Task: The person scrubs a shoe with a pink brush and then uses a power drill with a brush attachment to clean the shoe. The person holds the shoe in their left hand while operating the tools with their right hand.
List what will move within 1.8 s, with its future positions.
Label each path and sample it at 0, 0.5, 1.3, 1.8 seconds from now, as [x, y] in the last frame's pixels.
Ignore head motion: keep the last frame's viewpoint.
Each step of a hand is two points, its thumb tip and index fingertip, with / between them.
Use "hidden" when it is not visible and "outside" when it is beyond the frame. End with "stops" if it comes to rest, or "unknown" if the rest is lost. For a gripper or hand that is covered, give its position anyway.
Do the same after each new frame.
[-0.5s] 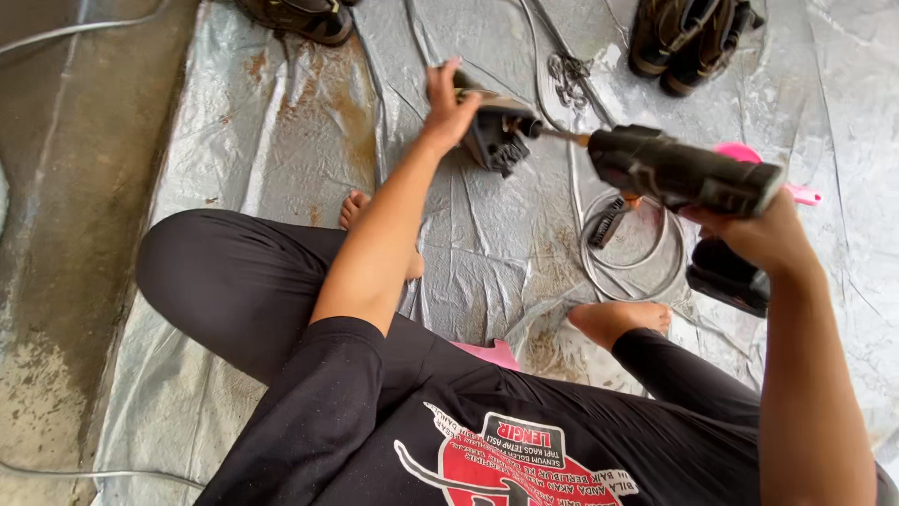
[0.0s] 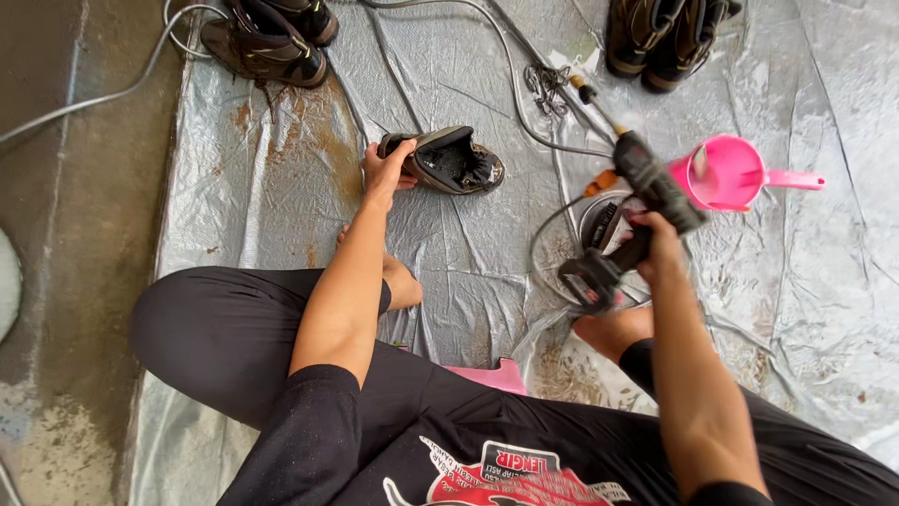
brown hiking boot: [445, 162] [462, 185] [459, 115] [452, 119]
black cordless drill-style power washer: [646, 194] [609, 216] [562, 298] [562, 298]
left hand: [415, 143]/[382, 146] [453, 157]/[419, 136] [386, 119]/[370, 84] [382, 121]/[372, 86]
right hand: [632, 216]/[632, 218] [589, 237]/[600, 266] [497, 108]/[542, 52] [482, 106]/[529, 56]

